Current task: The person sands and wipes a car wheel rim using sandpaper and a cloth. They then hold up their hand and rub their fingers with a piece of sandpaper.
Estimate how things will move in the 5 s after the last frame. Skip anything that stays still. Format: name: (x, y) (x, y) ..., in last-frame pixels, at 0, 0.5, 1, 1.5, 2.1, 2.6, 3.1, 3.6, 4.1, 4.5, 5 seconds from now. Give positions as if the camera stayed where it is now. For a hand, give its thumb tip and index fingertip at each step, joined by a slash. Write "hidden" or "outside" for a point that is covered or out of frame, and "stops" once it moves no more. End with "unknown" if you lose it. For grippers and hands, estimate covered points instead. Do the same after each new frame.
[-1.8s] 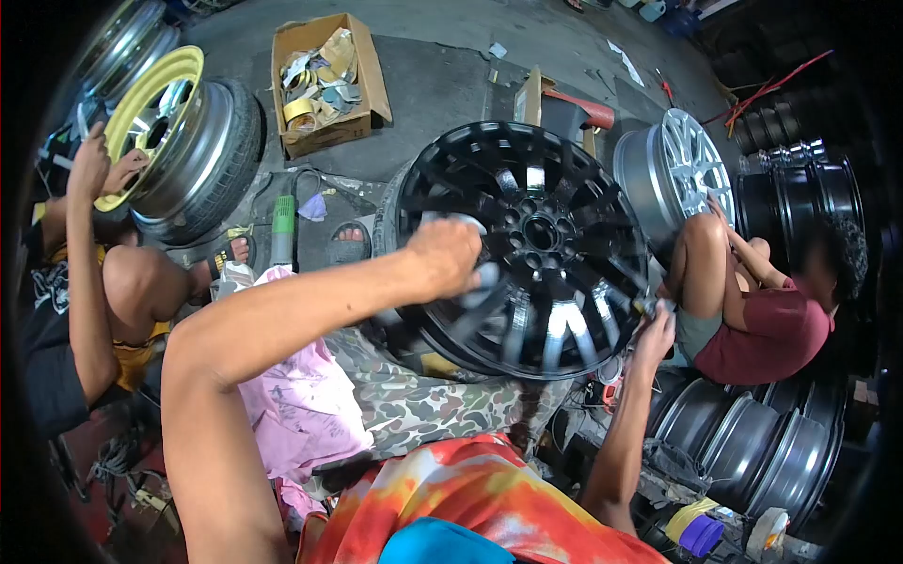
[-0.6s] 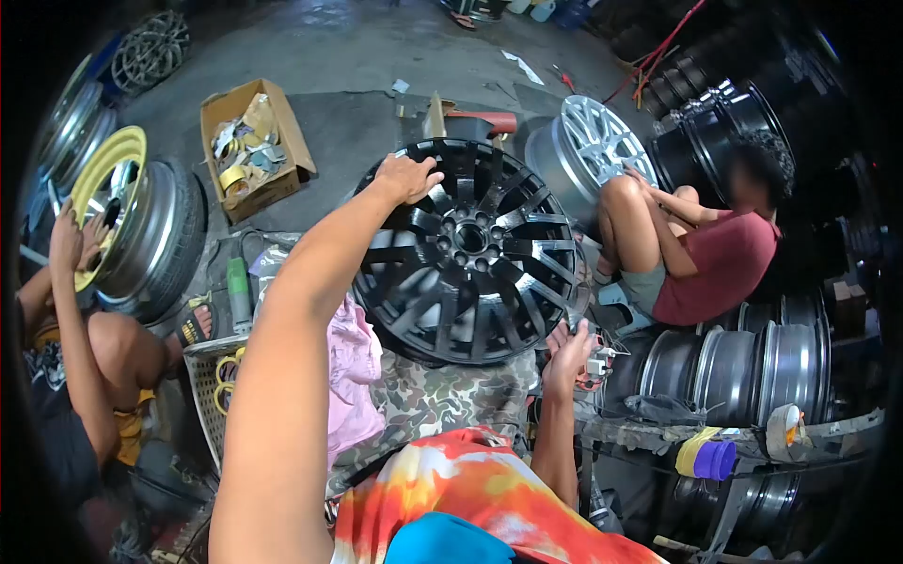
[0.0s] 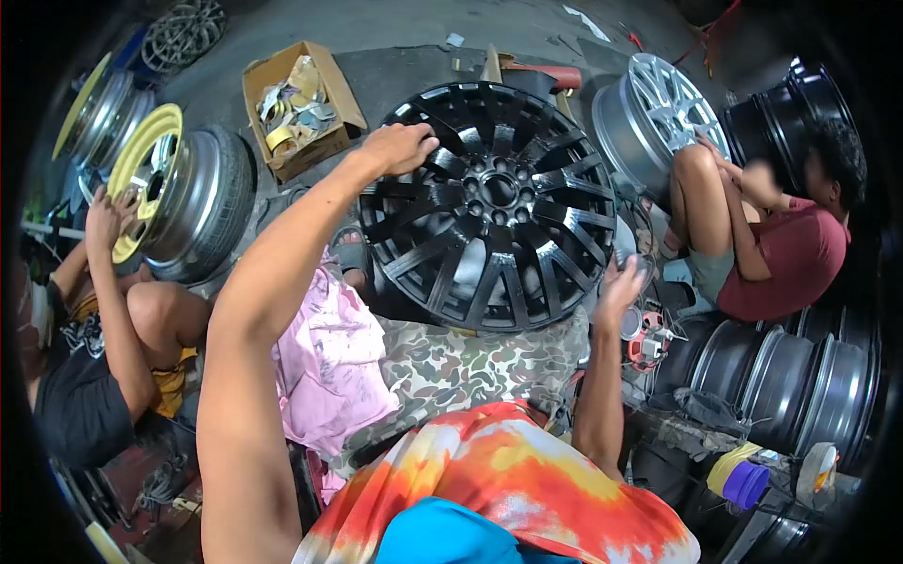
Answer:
black multi-spoke wheel rim: (497, 195) (506, 188) (521, 190) stops
pink cloth: (330, 360) (330, 360) (330, 360) (330, 360) (330, 360) (330, 360) (330, 360) (330, 360) (330, 360) (335, 357) (333, 334)
small folded piece of sandpaper: (634, 264) (639, 246) (644, 230) (617, 304) (646, 253) hidden hidden hidden hidden hidden hidden
left hand: (435, 137)/(426, 133) (444, 153)/(422, 148) (456, 156)/(435, 164) (391, 138)/(382, 142) (399, 169)/(387, 161) (401, 165)/(378, 157) (400, 167)/(379, 154) (380, 173)/(365, 163) (379, 399)/(325, 357) (351, 448)/(328, 428) (331, 377)/(290, 346)
right hand: (636, 254)/(632, 248) (628, 241)/(623, 247) (652, 227)/(650, 225) (625, 298)/(618, 291) (644, 239)/(641, 242) (616, 248)/(606, 241) (630, 253)/(618, 247) (616, 244)/(611, 242) (601, 238)/(598, 237) (598, 236)/(595, 237) (604, 248)/(604, 249)

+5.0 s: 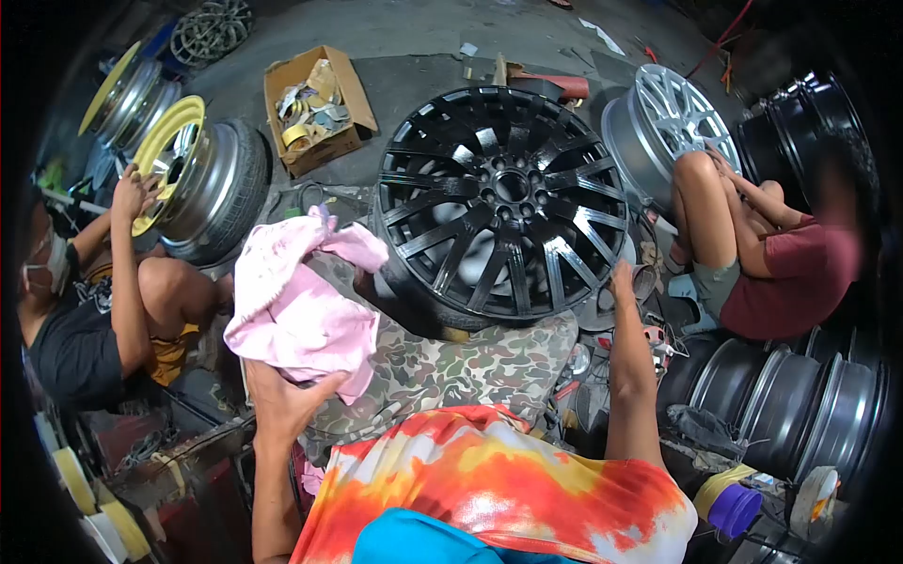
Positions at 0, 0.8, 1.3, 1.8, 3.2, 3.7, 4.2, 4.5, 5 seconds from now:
black multi-spoke wheel rim: (509, 192) (509, 192) (509, 192) (509, 192) (495, 187) (485, 187) (485, 187) (485, 187) (498, 185)
pink cloth: (303, 303) (408, 242) (488, 254) (446, 271) (390, 137) (369, 163) (376, 173) (377, 176) (375, 163)
small folded piece of sandpaper: hidden (649, 292) hidden hidden (396, 241) (396, 242) (391, 234) (389, 231) (626, 278)
left hand: (303, 348)/(268, 314) (428, 295)/(440, 266) (504, 259)/(484, 237) (381, 226)/(402, 251) (403, 117)/(389, 109) (388, 134)/(371, 130) (408, 133)/(386, 141) (408, 131)/(385, 141) (424, 111)/(406, 114)
right hand: (607, 259)/(607, 259) (644, 273)/(644, 267) (487, 304)/(473, 286) (444, 355)/(432, 315) (398, 252)/(395, 238) (399, 246)/(397, 238) (394, 239)/(393, 234) (391, 233)/(392, 228) (620, 265)/(622, 254)

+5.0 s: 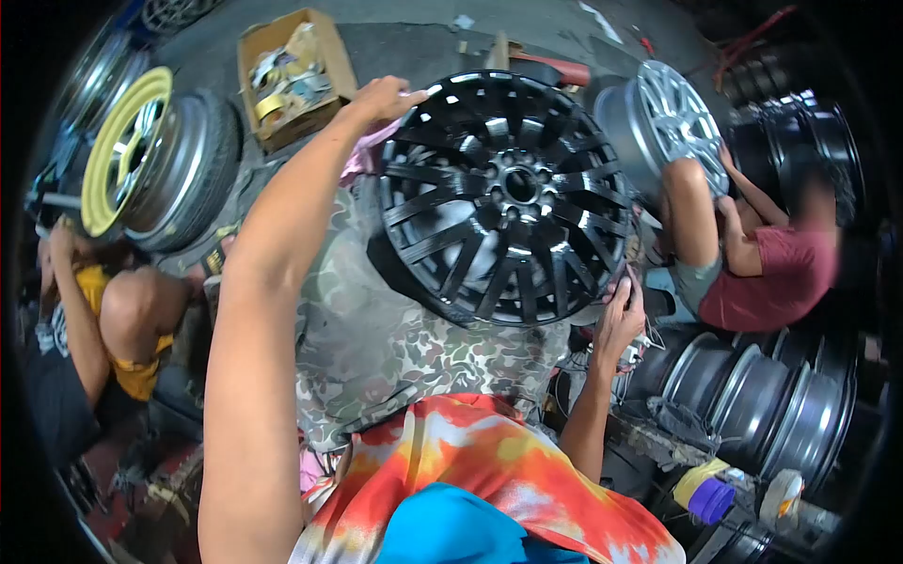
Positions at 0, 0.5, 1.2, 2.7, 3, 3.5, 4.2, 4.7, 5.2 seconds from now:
black multi-spoke wheel rim: (516, 189) (514, 191) (508, 174) (498, 163) (496, 161) (509, 178) stops
pink cloth: (368, 145) (363, 148) (339, 223) (452, 293) (449, 296) (392, 251) (378, 167) (356, 169) (359, 176)
small folded piece of sandpaper: (628, 289) (601, 305) (623, 235) (620, 225) (619, 226) (607, 301) (471, 292) (466, 292) (478, 298)
left hand: (429, 92)/(405, 92) (428, 100)/(410, 107) (370, 213)/(374, 191) (461, 306)/(455, 297) (459, 307)/(454, 293) (384, 184)/(386, 165) (404, 94)/(373, 108) stops
right hand: (624, 277)/(625, 264) (593, 291)/(588, 302) (619, 220)/(630, 227) (617, 214)/(620, 218) (615, 215)/(617, 218) (600, 283)/(601, 277) (466, 305)/(467, 292) (462, 298)/(462, 288) (474, 305)/(474, 299)

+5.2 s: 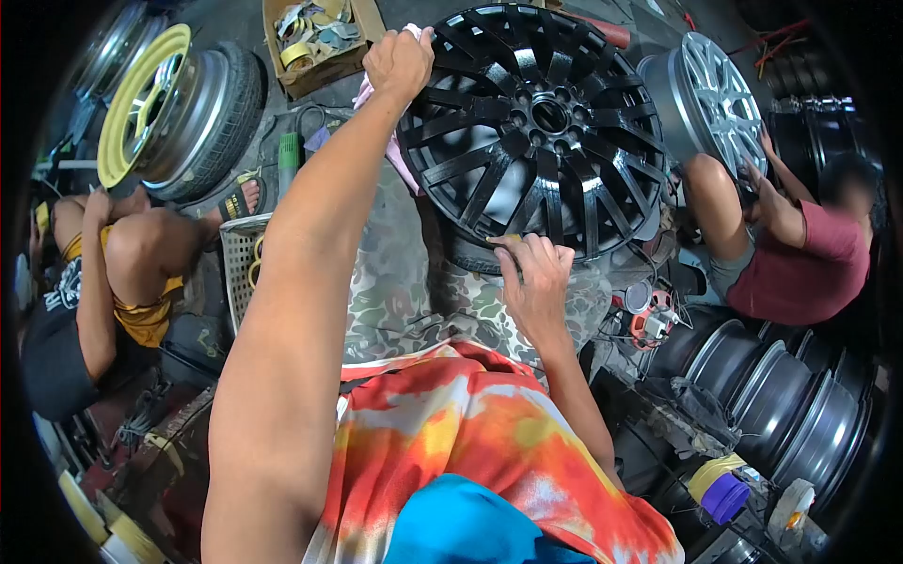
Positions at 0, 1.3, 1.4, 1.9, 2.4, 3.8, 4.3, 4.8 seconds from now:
pink cloth: (384, 113) (388, 148) (388, 150) (387, 153) (388, 154) (392, 145) (390, 148) (370, 93)
small folded piece of sandpaper: (505, 241) (491, 240) (490, 241) (493, 241) (498, 245) (490, 224) (500, 236) (497, 239)
right hand: (501, 249)/(501, 241) (489, 247)/(488, 231) (495, 249)/(491, 234) (495, 247)/(490, 234) (498, 244)/(496, 234) (488, 231)/(489, 222) (498, 237)/(501, 234) (508, 238)/(508, 238)

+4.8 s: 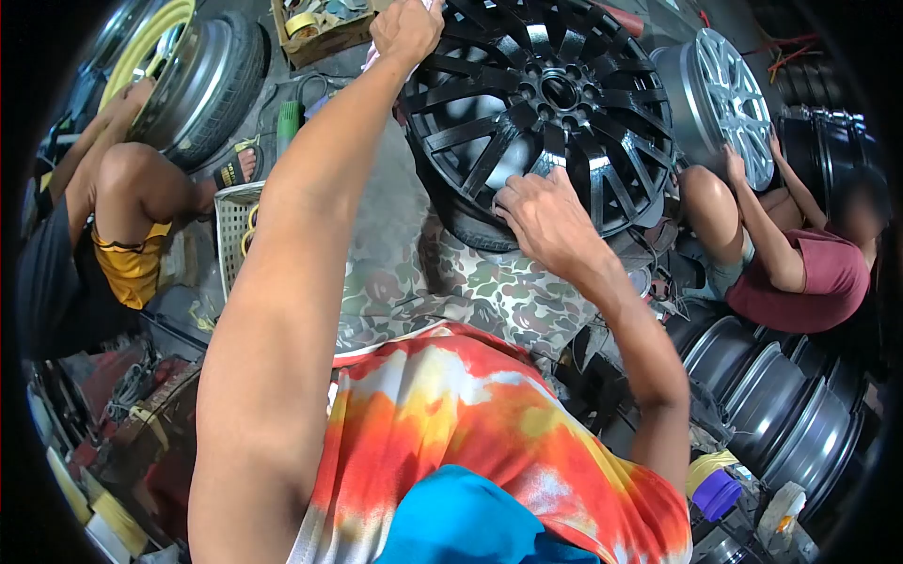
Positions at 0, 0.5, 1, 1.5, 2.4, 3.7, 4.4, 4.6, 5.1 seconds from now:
pink cloth: (375, 59) (376, 58) (416, 9) (438, 108) (450, 166) (198, 91) (382, 191) (415, 174) (418, 172)
small folded piece of sandpaper: (499, 210) (498, 213) (522, 208) (601, 273) (615, 306) (613, 306) (608, 310) (596, 315) (589, 315)
left hand: (431, 0)/(420, 15) outside/(418, 14) outside/(413, 11) (491, 184)/(491, 156) (486, 234)/(491, 217) unknown
right hand: (511, 209)/(511, 209) (510, 219)/(512, 217) (509, 195)/(506, 195) (594, 268)/(596, 250) (613, 298)/(615, 287) (602, 295)/(608, 283) (600, 296)/(608, 301) (589, 301)/(599, 305) (583, 303)/(592, 307)

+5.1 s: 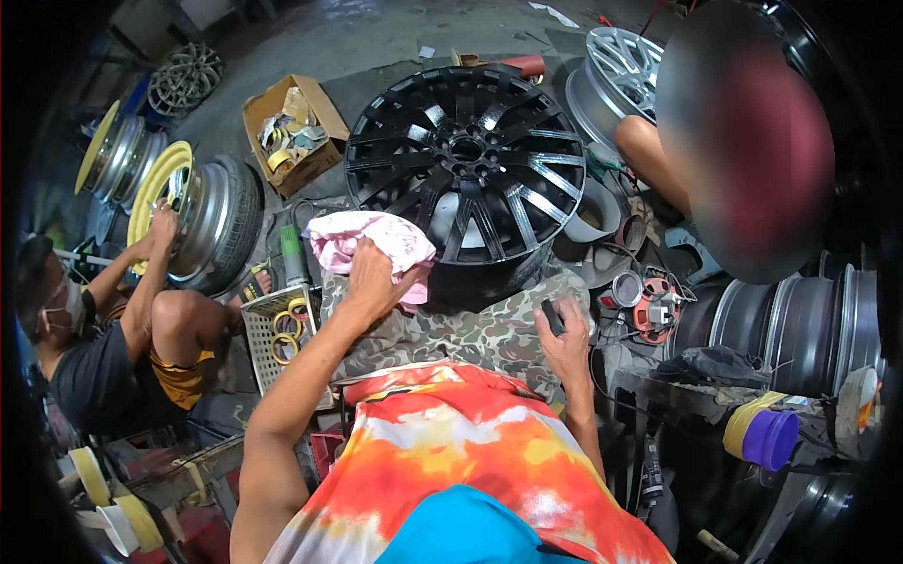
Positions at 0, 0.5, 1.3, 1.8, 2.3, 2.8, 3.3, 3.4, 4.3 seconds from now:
pink cloth: (367, 244) (378, 241) (394, 253) (405, 249) (403, 249) (408, 249) (411, 249) (412, 251) (394, 252)
small folded piece of sandpaper: (552, 317) (546, 320) (539, 323) (545, 332) (554, 314) (561, 318) (717, 258) (712, 276) (623, 273)
left hand: (416, 267)/(421, 252) (413, 264)/(415, 263) (445, 295)/(441, 289) (464, 272)/(459, 277) (444, 279)/(445, 273) (467, 282)/(463, 273) (464, 268)/(455, 267) (472, 267)/(465, 264) (456, 270)/(457, 264)
right hand: (540, 309)/(553, 310) (535, 313)/(547, 312) (529, 317)/(543, 313) (534, 327)/(548, 323) (543, 307)/(555, 302) (552, 312)/(565, 309) (700, 227)/(706, 233) (699, 245)/(702, 250) (611, 265)/(619, 252)

